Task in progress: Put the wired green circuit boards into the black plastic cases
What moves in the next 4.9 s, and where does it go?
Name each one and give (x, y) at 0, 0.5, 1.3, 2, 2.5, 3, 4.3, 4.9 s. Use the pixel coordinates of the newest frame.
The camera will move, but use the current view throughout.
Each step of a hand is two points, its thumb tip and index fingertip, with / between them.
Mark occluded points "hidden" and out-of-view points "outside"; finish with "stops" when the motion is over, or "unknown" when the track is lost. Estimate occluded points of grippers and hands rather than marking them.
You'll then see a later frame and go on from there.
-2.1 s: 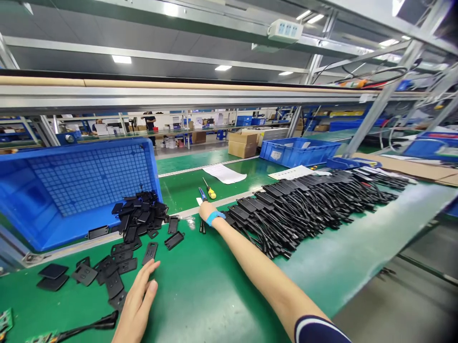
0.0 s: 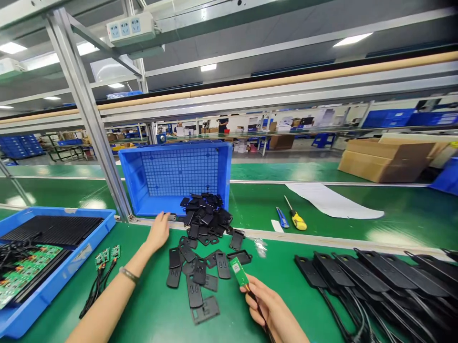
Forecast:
wired green circuit board: (239, 272) (249, 261) (220, 293) (215, 293) (211, 292) (217, 302) (221, 309) (221, 309)
black plastic case shell: (171, 217) (176, 219) (215, 287) (213, 293) (211, 291) (218, 303) (220, 309) (220, 310)
left hand: (169, 226)/(171, 216) (175, 223)/(177, 223) (225, 297)/(224, 273) (215, 282)/(211, 275) (212, 282)/(209, 277) (227, 295)/(226, 294) (231, 313)/(233, 320) (232, 314)/(233, 321)
right hand: (248, 281)/(240, 283) (256, 269)/(245, 259) (239, 302)/(226, 287) (226, 310)/(235, 328) (223, 305)/(229, 324) (231, 301)/(228, 305) (232, 308)/(227, 306) (232, 307)/(228, 307)

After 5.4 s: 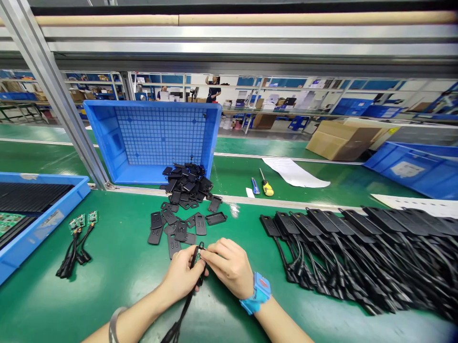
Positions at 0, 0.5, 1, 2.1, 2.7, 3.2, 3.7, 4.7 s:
wired green circuit board: (197, 255) (194, 254) (193, 244) hidden hidden hidden hidden hidden
black plastic case shell: (195, 256) (193, 256) (192, 245) (201, 251) (215, 236) (247, 238) stops
black plastic case lid: (200, 225) (200, 225) (200, 221) (201, 249) (215, 235) (247, 238) stops
wired green circuit board: (74, 224) (74, 224) (74, 224) (74, 224) (74, 224) (58, 238) (227, 219) (195, 229)
black plastic case shell: (215, 218) (215, 218) (215, 218) (215, 218) (215, 218) (215, 218) (215, 218) (189, 242)
left hand: (206, 259)/(206, 262) (203, 252)/(202, 251) (205, 256)/(199, 241) (213, 265)/(210, 250) (199, 264)/(197, 228) (66, 242)/(66, 237) (206, 223)/(208, 213) (190, 233)/(194, 235)
right hand: (206, 257)/(201, 255) (220, 226)/(220, 230) (197, 225)/(201, 214) (207, 236)/(205, 234) (216, 244)/(217, 222) (216, 244)/(210, 233) (225, 229)/(222, 236) (208, 242)/(209, 241)

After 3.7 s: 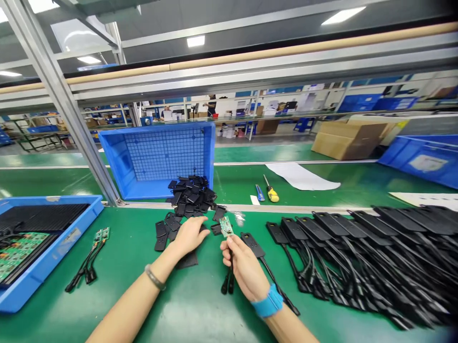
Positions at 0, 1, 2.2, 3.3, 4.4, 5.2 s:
wired green circuit board: (226, 227) (198, 238) (193, 249) (202, 260) (201, 260) hidden
black plastic case shell: (217, 230) (193, 250) (192, 250) (201, 261) (201, 261) (202, 256)
black plastic case lid: (200, 231) (200, 231) (200, 231) (200, 231) (200, 231) (206, 255)
left hand: (211, 233)/(212, 222) (195, 242)/(199, 244) (197, 243)/(194, 238) (214, 261)/(212, 265) (215, 271)/(213, 257) (215, 278)/(212, 254)
right hand: (227, 236)/(226, 244) (211, 250)/(214, 250) (202, 265)/(207, 274) (210, 258)/(204, 256) (218, 218)/(220, 220) (210, 247)/(209, 240)

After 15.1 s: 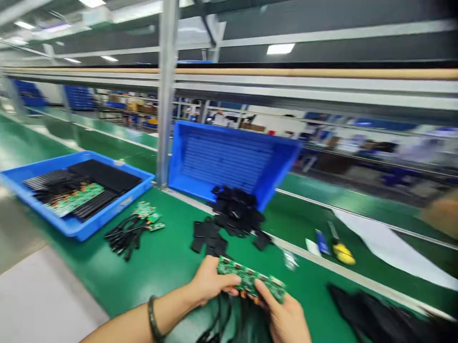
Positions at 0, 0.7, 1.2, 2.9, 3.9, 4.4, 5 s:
strip of wired green circuit boards: (250, 279) (252, 272) (256, 270) (250, 268) hidden hidden hidden
wired green circuit board: hidden hidden hidden hidden (250, 269) (254, 263) (260, 255)
black plastic case shell: hidden hidden hidden hidden (232, 212) (238, 228) (248, 259)
left hand: (251, 281)/(246, 274) (252, 279)/(245, 276) (252, 264)/(251, 262) (249, 288)/(242, 249) (230, 211)/(227, 204) unknown
right hand: (257, 282)/(251, 283) (254, 273)/(250, 270) (265, 268)/(254, 263) (264, 277)/(250, 268) (265, 288)/(258, 276) unknown

